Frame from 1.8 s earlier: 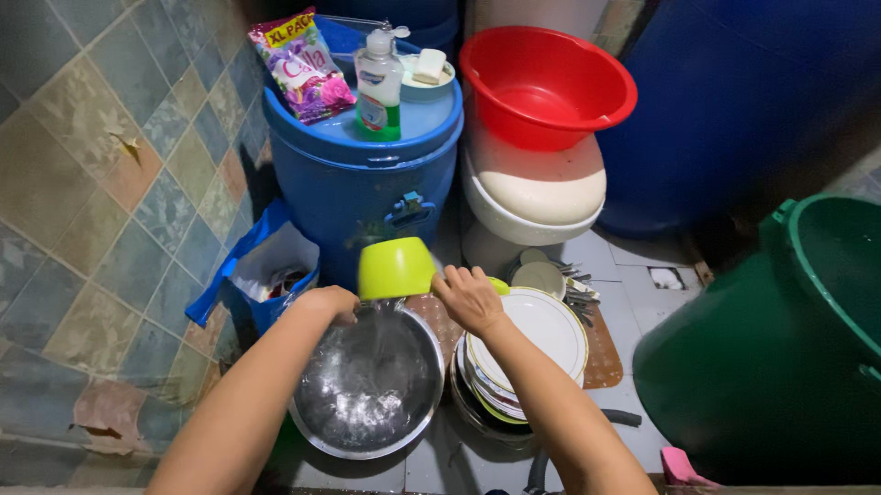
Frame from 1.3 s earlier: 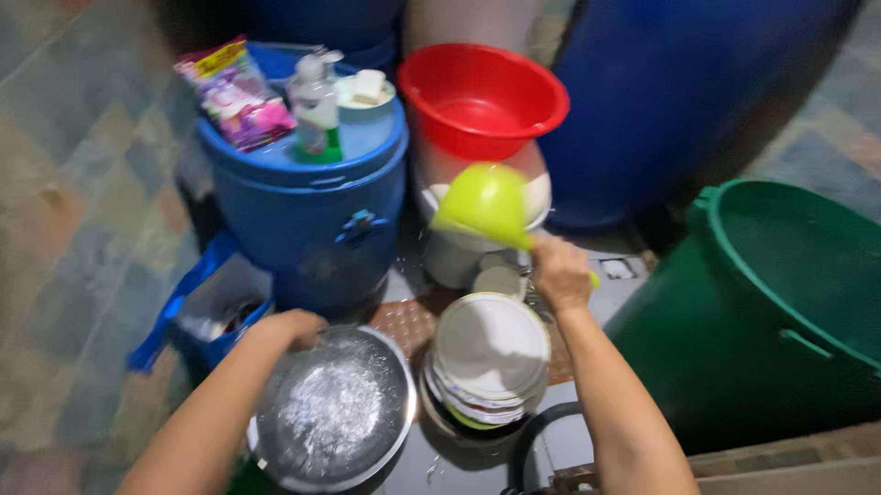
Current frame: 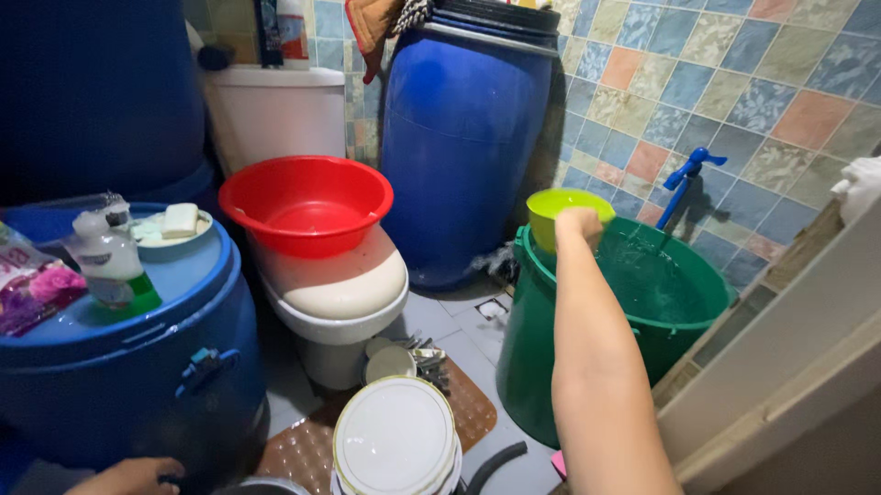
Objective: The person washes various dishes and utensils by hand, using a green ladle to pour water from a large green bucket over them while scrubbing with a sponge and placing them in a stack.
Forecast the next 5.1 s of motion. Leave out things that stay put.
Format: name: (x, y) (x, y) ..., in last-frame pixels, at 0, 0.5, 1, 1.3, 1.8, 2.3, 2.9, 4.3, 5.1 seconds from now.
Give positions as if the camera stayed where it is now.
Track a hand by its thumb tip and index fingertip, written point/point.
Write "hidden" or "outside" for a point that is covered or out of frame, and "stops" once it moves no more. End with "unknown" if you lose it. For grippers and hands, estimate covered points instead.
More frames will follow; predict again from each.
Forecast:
lime green ladle: (562, 216) (408, 249) (302, 436) (281, 438) (226, 425) (448, 189) (577, 261) (282, 411) (246, 425)
left hand: (178, 492)/(189, 478) outside/(150, 476) outside outside outside outside outside outside (249, 480)/(248, 472)
right hand: (578, 209)/(573, 217) (456, 243)/(455, 260) (336, 403)/(347, 405) (308, 415)/(319, 409) (286, 410)/(276, 400) (463, 248)/(471, 231) (571, 267)/(580, 267) (321, 370)/(327, 362) (286, 390)/(287, 387)

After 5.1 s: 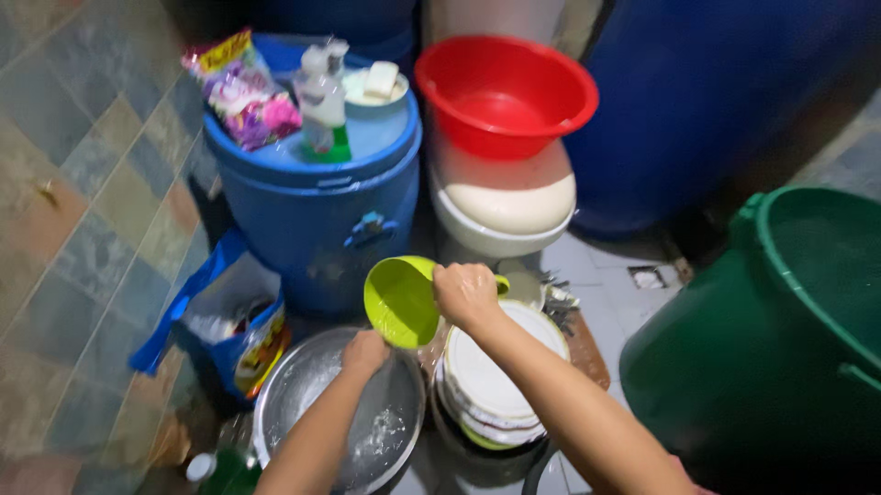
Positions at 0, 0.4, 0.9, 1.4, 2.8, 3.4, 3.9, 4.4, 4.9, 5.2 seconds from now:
lime green ladle: (403, 301) (509, 274) (688, 116) (648, 52) (711, 132) (707, 139) (701, 146) (694, 150) (690, 157) (702, 162)
red plastic basin: (505, 96) (505, 96) (520, 99) (521, 111) (515, 73) (513, 75) (509, 76) (506, 76) (505, 75) (539, 67)
left hand: (382, 343)/(383, 335) (449, 225)/(448, 208) (515, 145)/(522, 136) (557, 147)/(556, 146) (494, 72)/(471, 52) (496, 74)/(467, 53) (494, 75)/(467, 53) (489, 76)/(475, 62) (493, 73)/(475, 55) (546, 131)/(552, 114)
right hand: (444, 286)/(446, 283) (564, 264)/(575, 275) (736, 138)/(745, 134) (665, 109)/(666, 110) (671, 191)/(694, 192) (668, 195)/(691, 198) (666, 200)/(687, 202) (660, 202)/(682, 205) (658, 206)/(679, 208) (662, 208)/(681, 214)

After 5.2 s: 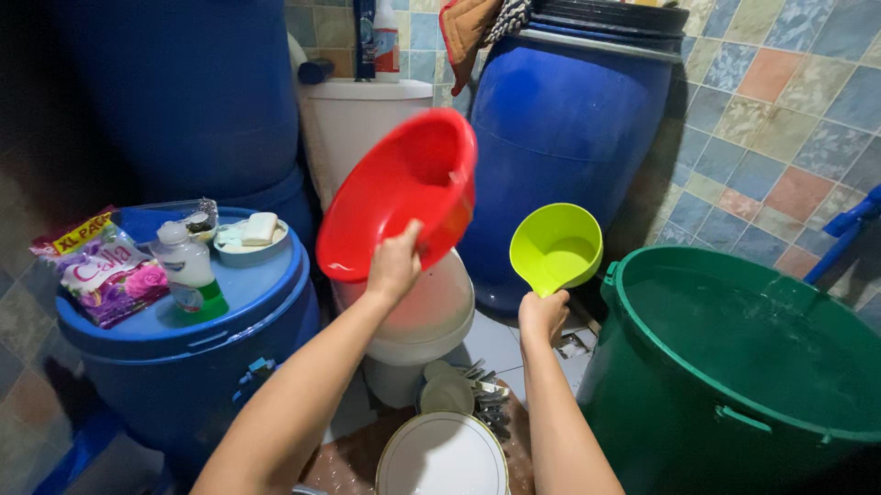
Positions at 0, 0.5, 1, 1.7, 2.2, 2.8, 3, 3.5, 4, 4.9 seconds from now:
lime green ladle: (556, 249) (564, 252) (683, 248) (709, 282) (522, 302) (427, 433) (438, 432) (434, 404) (416, 392) (411, 395)
red plastic basin: (399, 195) (402, 239) (369, 228) (370, 238) stops
white gold-rimmed plate: (442, 465) (442, 465) (442, 465) (442, 465) (442, 465) (431, 488) (424, 487) (359, 448) (343, 434) (309, 459)
left hand: (415, 248)/(418, 233) (414, 283)/(417, 280) (377, 312)/(373, 272) (315, 465)/(326, 455) (376, 490)/(375, 482) (388, 472)/(380, 469) (378, 467)/(363, 452) (325, 418)/(319, 417) (326, 405)/(325, 406) (366, 444)/(370, 436)
right hand: (536, 294)/(555, 295) (552, 296)/(566, 295) (683, 282)/(696, 278) (725, 277)/(728, 286) (563, 330)/(556, 335) (470, 420)/(479, 432) (480, 417)/(486, 424) (478, 398)/(486, 408) (458, 386)/(462, 399) (456, 389)/(464, 382)

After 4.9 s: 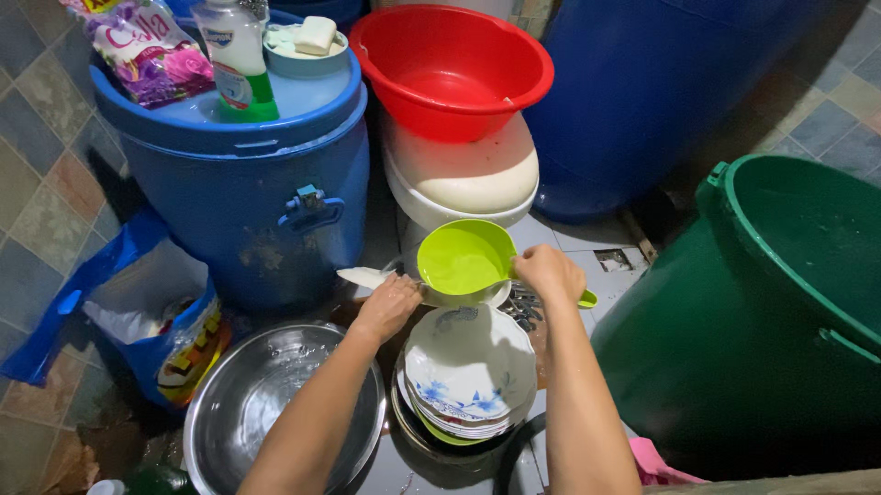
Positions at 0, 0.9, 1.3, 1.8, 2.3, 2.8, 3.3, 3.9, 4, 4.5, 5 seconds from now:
lime green ladle: (467, 260) (488, 258) (480, 257) (499, 253) (497, 266) (478, 276) (503, 277) (446, 265) (439, 264) (479, 285) (445, 270)
white gold-rimmed plate: (374, 279) (297, 383) (288, 396) stops
blue floral scalloped plate: (469, 362) (469, 362) (466, 356) (460, 311) (432, 295) (395, 281) (371, 289) (385, 282) (380, 277) (385, 266) (381, 268)
left hand: (409, 301)/(413, 295) (341, 342)/(338, 343) (425, 346)/(416, 336) (422, 302)/(414, 281) (393, 279)/(384, 263) (372, 284)/(371, 263) (384, 277)/(375, 276) (371, 262)/(374, 268) (367, 262)/(368, 264) (360, 251)/(363, 255) (359, 251)/(361, 255)
right hand: (517, 262)/(525, 259) (539, 264)/(542, 276) (529, 263)/(533, 280) (549, 262)/(552, 279) (551, 261)/(560, 264) (528, 273)/(532, 277) (557, 281)/(556, 293) (497, 256)/(503, 257) (489, 259)/(496, 259) (523, 275)/(533, 274) (497, 263)/(501, 261)

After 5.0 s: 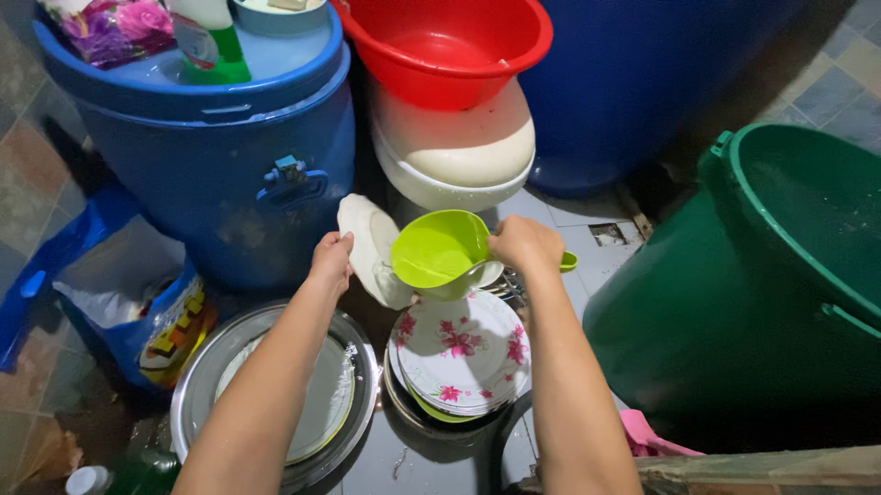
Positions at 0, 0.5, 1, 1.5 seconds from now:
lime green ladle: (440, 252) (473, 246) (471, 252) (483, 254)
blue floral scalloped plate: (373, 250) (341, 309) (276, 387) (276, 387)
left hand: (350, 233)/(352, 236) (371, 285)/(356, 285) (412, 345)/(398, 339) (413, 343)/(393, 330)
right hand: (495, 243)/(499, 241) (525, 242)/(527, 250) (524, 245)/(526, 254) (535, 247)/(538, 262)

